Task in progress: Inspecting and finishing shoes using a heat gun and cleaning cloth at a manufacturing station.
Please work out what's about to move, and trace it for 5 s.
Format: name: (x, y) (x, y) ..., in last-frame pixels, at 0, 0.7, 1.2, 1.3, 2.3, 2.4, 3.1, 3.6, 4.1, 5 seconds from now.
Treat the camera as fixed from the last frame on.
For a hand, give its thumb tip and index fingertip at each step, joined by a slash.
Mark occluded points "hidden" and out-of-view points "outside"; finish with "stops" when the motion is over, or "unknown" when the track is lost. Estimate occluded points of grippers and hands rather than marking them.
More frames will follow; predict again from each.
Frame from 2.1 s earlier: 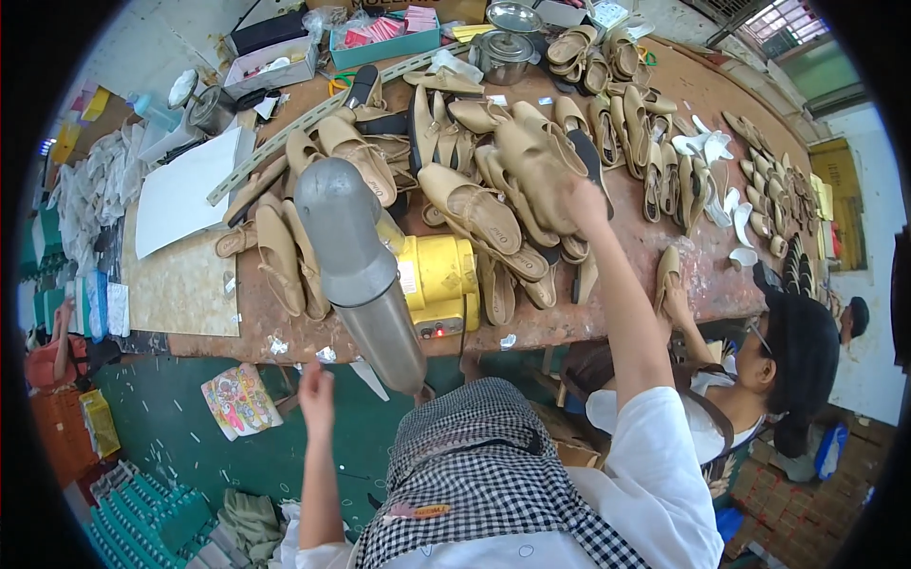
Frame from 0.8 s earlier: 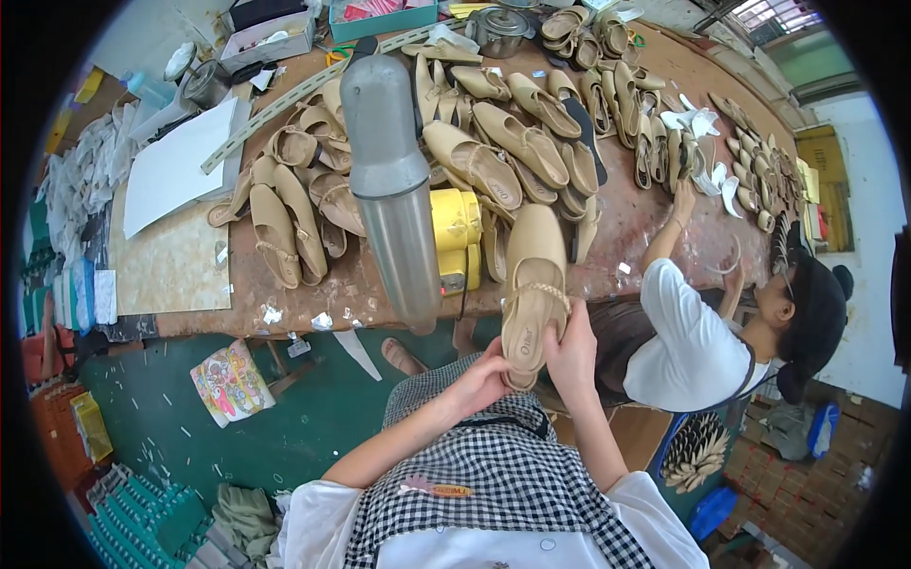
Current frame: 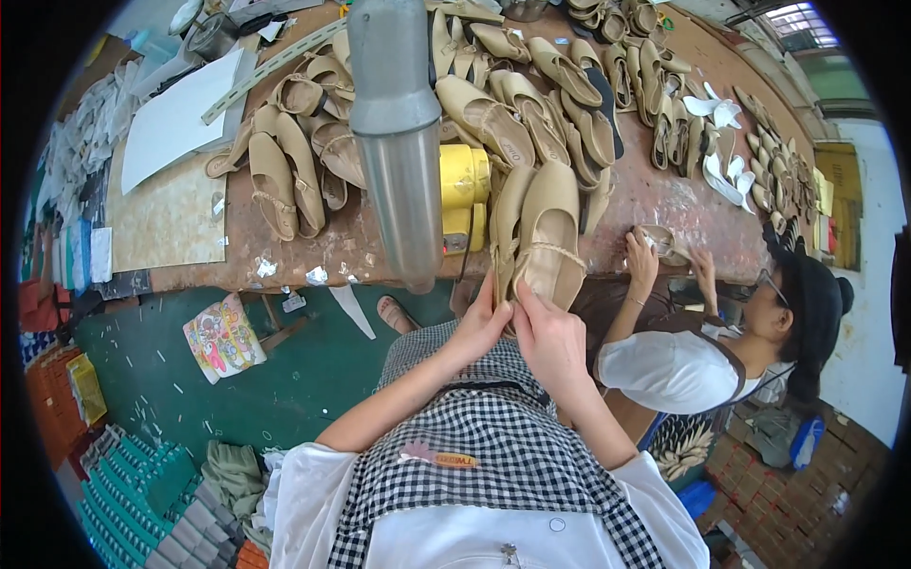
bunch of beige mule shoes: (538, 239) (436, 358) (409, 325) (436, 332) (434, 334) (437, 345) (432, 324) (455, 332) (438, 316) (262, 248)
left hand: (511, 305)/(498, 269) (423, 417)/(400, 341) (392, 373)/(363, 288) (412, 376)/(389, 290) (384, 331)/(398, 319) (399, 358)/(403, 330) (386, 333)/(394, 316) (401, 360)/(392, 326) (338, 282)/(391, 288) (314, 289)/(306, 257)
right hand: (520, 312)/(523, 283) (500, 298)/(495, 276) (495, 277)/(490, 254) (530, 289)/(522, 265) (524, 301)/(509, 291) (526, 306)/(513, 293) (631, 302)/(611, 281) (552, 316)/(555, 294) (643, 346)/(652, 326) (473, 347)/(467, 328)

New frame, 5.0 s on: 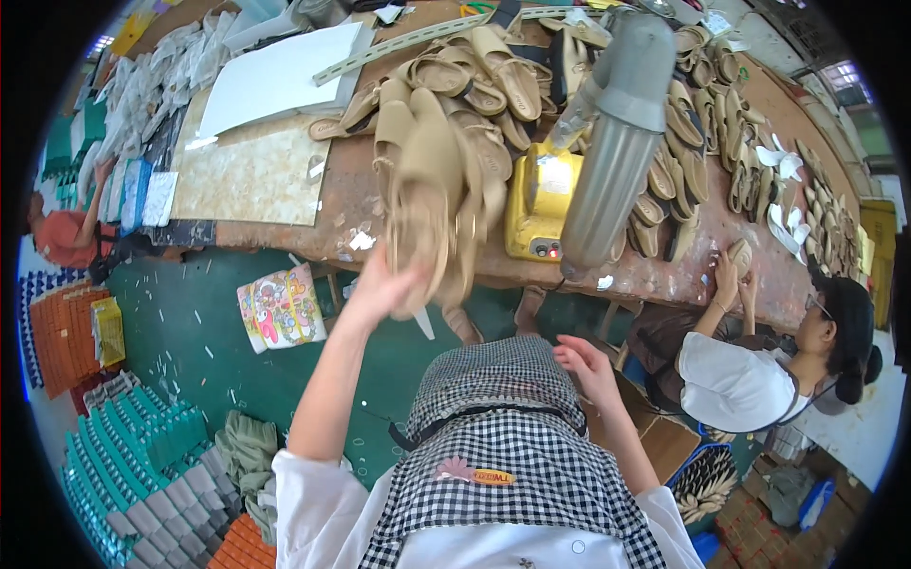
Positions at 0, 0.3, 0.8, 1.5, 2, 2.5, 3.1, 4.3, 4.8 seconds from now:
bunch of beige mule shoes: (427, 199) (488, 53) (486, 82) stops
bunch of beige mule shoes: hidden (623, 145) (615, 138) (639, 264) (604, 285) (629, 297) (518, 310) (522, 331) (562, 327)
left hand: (428, 267)/(417, 235) (460, 101)/(426, 64) (471, 283)/(465, 265) (614, 325)/(600, 288) (582, 339)/(571, 305) (595, 360)/(583, 300) (482, 342)/(465, 287) (456, 314)/(471, 313) (494, 323)/(513, 333)
right hand: (566, 350)/(560, 332) (628, 284)/(625, 269) (647, 170)/(648, 164) (621, 305)/(620, 289) (651, 203)/(652, 191) (632, 337)/(649, 316) (587, 279)/(565, 276) (578, 297)/(562, 301) (632, 288)/(614, 294)

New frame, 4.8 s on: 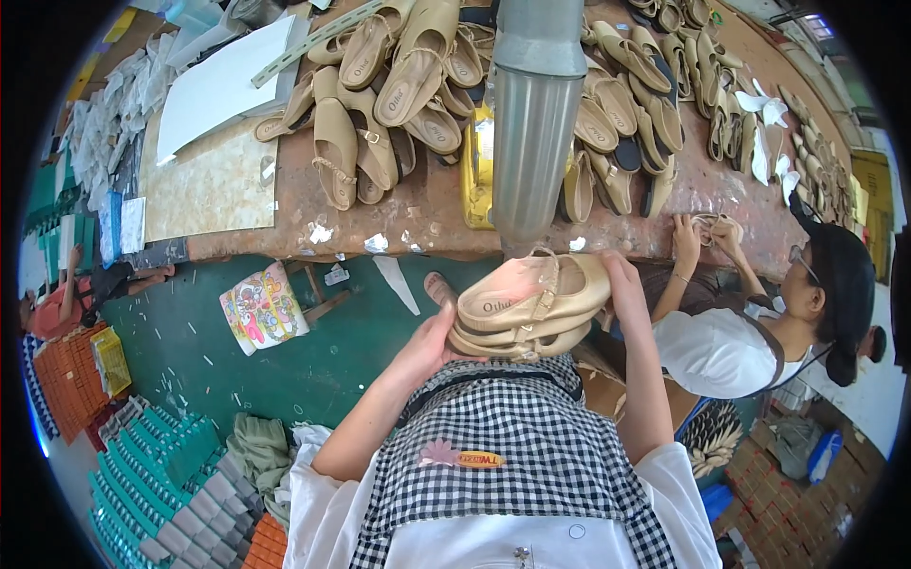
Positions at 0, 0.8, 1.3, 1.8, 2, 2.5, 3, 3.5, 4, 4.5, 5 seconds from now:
bunch of beige mule shoes: (527, 303) (525, 297) (513, 302) (529, 325) (452, 310) (380, 19) (365, 38) stops
bunch of beige mule shoes: hidden hidden hidden hidden (591, 110) (571, 105) (577, 163) (587, 164) (579, 261) (495, 291) (526, 287)
left hand: (455, 304)/(482, 309) (472, 315)/(473, 296) (430, 284)/(459, 284) (465, 333)/(477, 308) (432, 343)/(432, 311) (370, 67)/(348, 29) (393, 228)/(392, 216) (574, 297)/(564, 276) (565, 329)/(542, 262) (450, 326)/(448, 271) (469, 310)/(461, 259)
right hand: (608, 253)/(589, 260) (705, 289)/(684, 266) (690, 296)/(674, 269) (583, 292)/(575, 267) (500, 286)/(505, 255) (595, 128)/(600, 117) (589, 205)/(590, 193) (596, 203)/(596, 199) (573, 315)/(580, 295) (570, 259)/(552, 248) (607, 276)/(592, 250)

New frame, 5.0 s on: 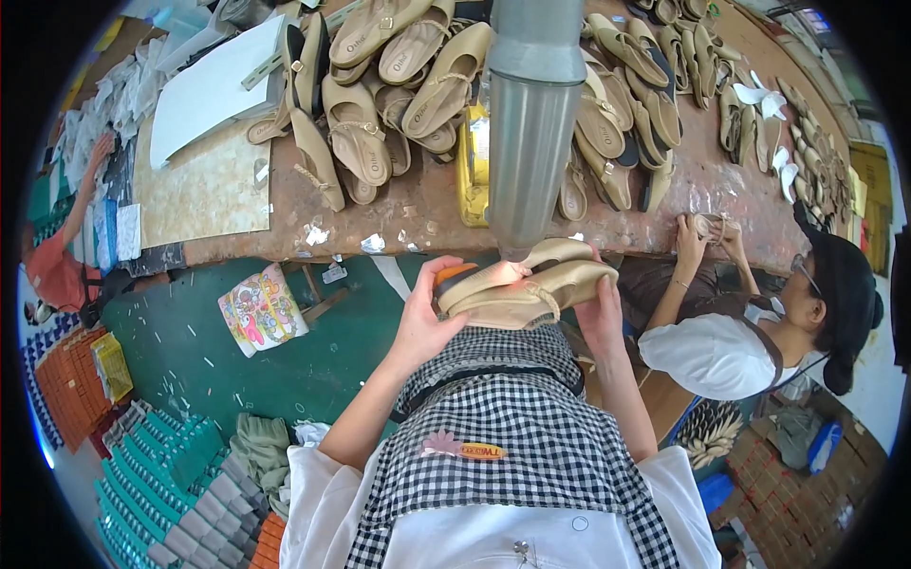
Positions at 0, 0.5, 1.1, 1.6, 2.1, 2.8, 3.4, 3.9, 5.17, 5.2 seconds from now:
bunch of beige mule shoes: (524, 289) (495, 301) (526, 297) (500, 315) (497, 298) (400, 244) (349, 67) stops
bunch of beige mule shoes: hidden hidden hidden hidden hidden (654, 118) (678, 101) (631, 185) (604, 303) (599, 307)
left hand: (468, 312)/(458, 262) (421, 303)/(431, 271) (468, 297)/(465, 282) (430, 317)/(454, 313) (420, 263)/(469, 287) (357, 294)/(360, 265) (374, 222)/(370, 209) (580, 249)/(578, 242) (575, 360)/(557, 274) (566, 359)/(549, 273)
right hand: (605, 274)/(590, 248) (572, 288)/(565, 278) (566, 301)/(556, 294) (561, 269)/(552, 267) (672, 281)/(662, 278) (591, 206)/(600, 183) (668, 122)/(666, 120) (632, 228)/(624, 233) (586, 357)/(594, 343) (582, 363)/(590, 347)

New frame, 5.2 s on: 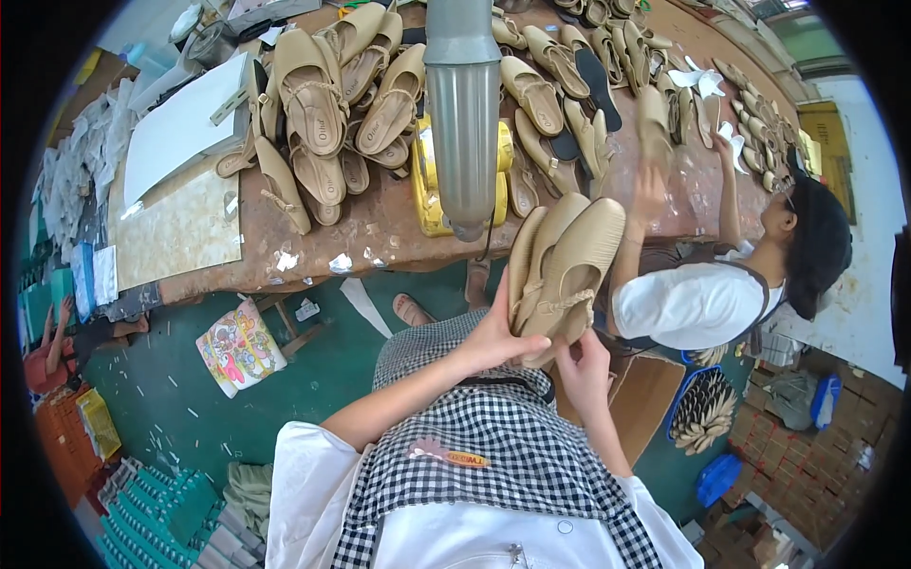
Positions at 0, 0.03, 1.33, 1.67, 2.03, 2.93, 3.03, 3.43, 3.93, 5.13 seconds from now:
bunch of beige mule shoes: (564, 275) (559, 278) (498, 289) (462, 289) (483, 286) (491, 305) (517, 299) (471, 283) (459, 302) (526, 333)
left hand: (548, 339)/(517, 262) (539, 339)/(509, 263) (460, 321)/(436, 262) (380, 290)/(403, 287) (415, 293)/(417, 279) (449, 348)/(449, 326) (439, 338)/(446, 319) (424, 301)/(430, 280) (382, 283)/(416, 296) (424, 307)/(440, 310)
right hand: (559, 338)/(565, 323) (556, 344)/(561, 327) (582, 256)/(568, 243) (536, 244)/(526, 238) (548, 268)/(532, 263) (565, 249)/(552, 241) (609, 245)/(592, 234) (673, 262)/(644, 245) (639, 281)/(637, 254) (608, 296)/(600, 268)

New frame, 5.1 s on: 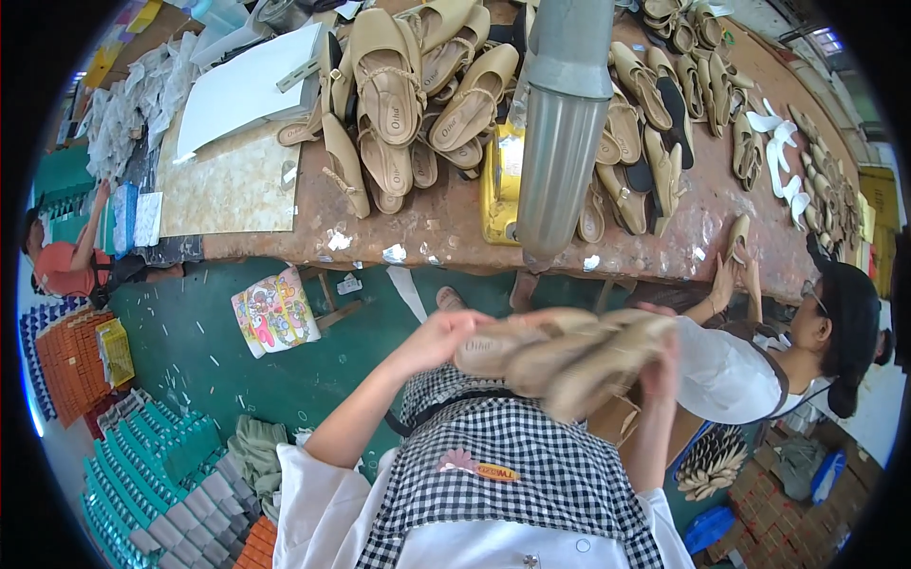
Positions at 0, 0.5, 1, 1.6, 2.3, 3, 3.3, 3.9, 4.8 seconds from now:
bunch of beige mule shoes: (567, 358) (373, 122) (432, 37) (466, 68) stops
bunch of beige mule shoes: hidden (602, 120) (602, 120) (593, 114) (663, 261) (538, 340) (497, 325) (558, 295) (547, 311)
left hand: (476, 320)/(489, 322) (382, 198)/(371, 179) (426, 116)/(418, 73) (523, 343)/(523, 320) (590, 297)/(599, 302) (495, 379)/(491, 312) (466, 368)/(453, 311) (513, 338)/(497, 269) (487, 301)/(492, 297)
right hand: (654, 341)/(652, 310) (603, 287)/(601, 270) (653, 208)/(644, 206) (609, 152)/(607, 144) (661, 311)/(658, 297) (633, 307)/(627, 283) (576, 280)/(557, 275) (637, 286)/(620, 271) (602, 312)/(588, 307)

